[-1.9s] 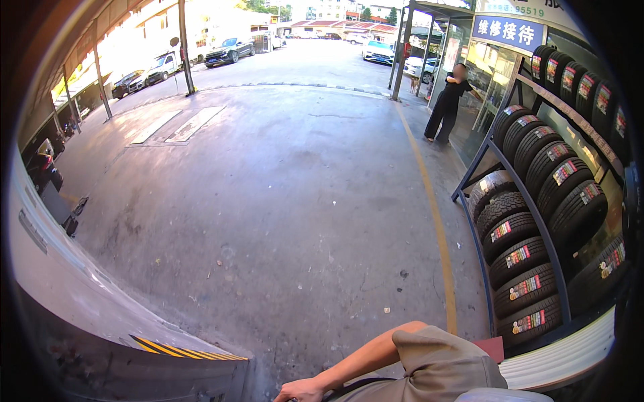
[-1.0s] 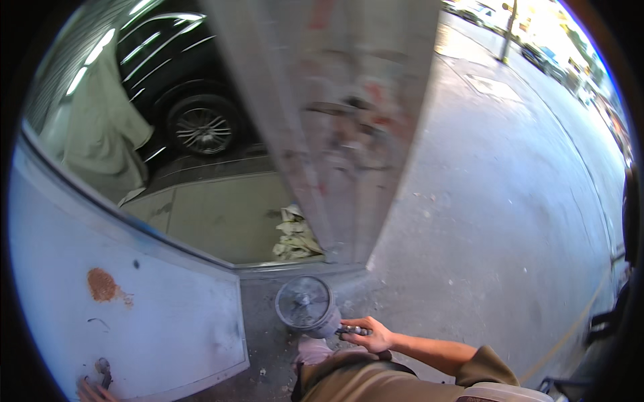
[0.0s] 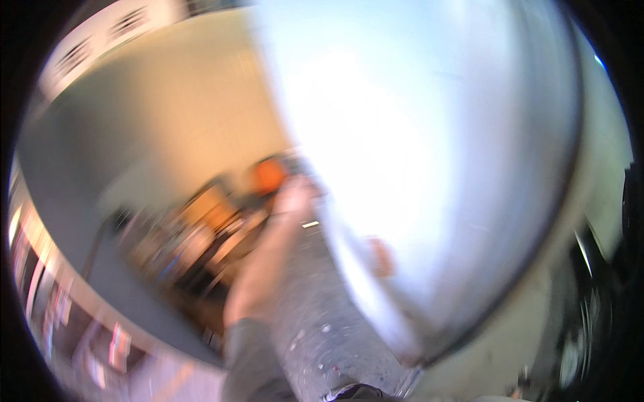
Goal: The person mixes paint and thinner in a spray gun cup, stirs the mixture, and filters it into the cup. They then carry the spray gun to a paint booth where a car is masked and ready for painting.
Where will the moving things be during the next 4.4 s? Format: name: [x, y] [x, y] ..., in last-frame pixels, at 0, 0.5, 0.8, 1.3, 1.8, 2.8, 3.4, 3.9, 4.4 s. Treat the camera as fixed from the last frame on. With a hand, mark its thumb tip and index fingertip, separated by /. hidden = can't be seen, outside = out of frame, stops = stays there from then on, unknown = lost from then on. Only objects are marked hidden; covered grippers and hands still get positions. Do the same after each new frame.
white metal door with rust spot: [423, 171] [356, 256] [356, 256] [356, 256] [356, 256] [356, 256] [356, 256] [412, 144] [365, 130]
left hand: [311, 196]/[313, 196] outside [125, 399]/[125, 386] [123, 368]/[124, 358] [93, 397]/[92, 389] unknown
right hand: [507, 366]/[506, 359] [308, 341]/[303, 345] [190, 354]/[190, 362] [115, 368]/[123, 375] [99, 398]/outside [231, 385]/[235, 390] outside outside outside

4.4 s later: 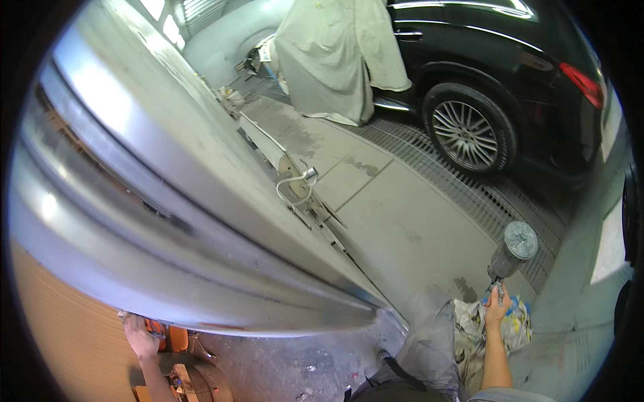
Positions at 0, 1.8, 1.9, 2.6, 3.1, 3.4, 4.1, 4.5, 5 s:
spray gun with paint cup: [506, 261] [298, 84] [293, 82] [257, 85] [251, 99] [250, 103] [256, 106] [239, 101] [225, 66]
gray air hose with green coupler: hidden hidden hidden [246, 110] [246, 110] [246, 110] [249, 127] [238, 91] [243, 71]
left hand: [153, 330]/[141, 319] [310, 80]/[315, 82] [305, 80]/[310, 82] [263, 81]/[265, 82] [254, 95]/[255, 96] [253, 98]/[255, 98] [258, 100]/[262, 100] [241, 96]/[245, 98] [227, 66]/[230, 67]
right hand: [494, 288]/[497, 278] [314, 78]/[310, 77] [309, 75]/[305, 74] [249, 40]/[244, 43] [250, 91]/[251, 93] [259, 109]/[261, 110] [257, 136]/[256, 138] [245, 98]/[243, 99] [237, 68]/[238, 68]

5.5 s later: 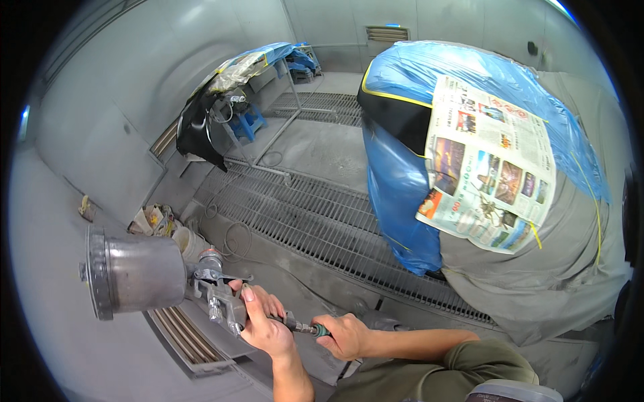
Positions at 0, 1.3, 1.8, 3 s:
spray gun with paint cup: [176, 279] [281, 158] [275, 164] [262, 164]
gray air hose with green coupler: [297, 285] [250, 222] [234, 213] [232, 219]
left hand: [246, 291]/[242, 275] [265, 176]/[269, 183] [266, 183]/[268, 190] [253, 184]/[255, 178]
right hand: [312, 339]/[312, 320] [281, 180]/[291, 177] [270, 179]/[280, 181] [271, 185]/[276, 181]

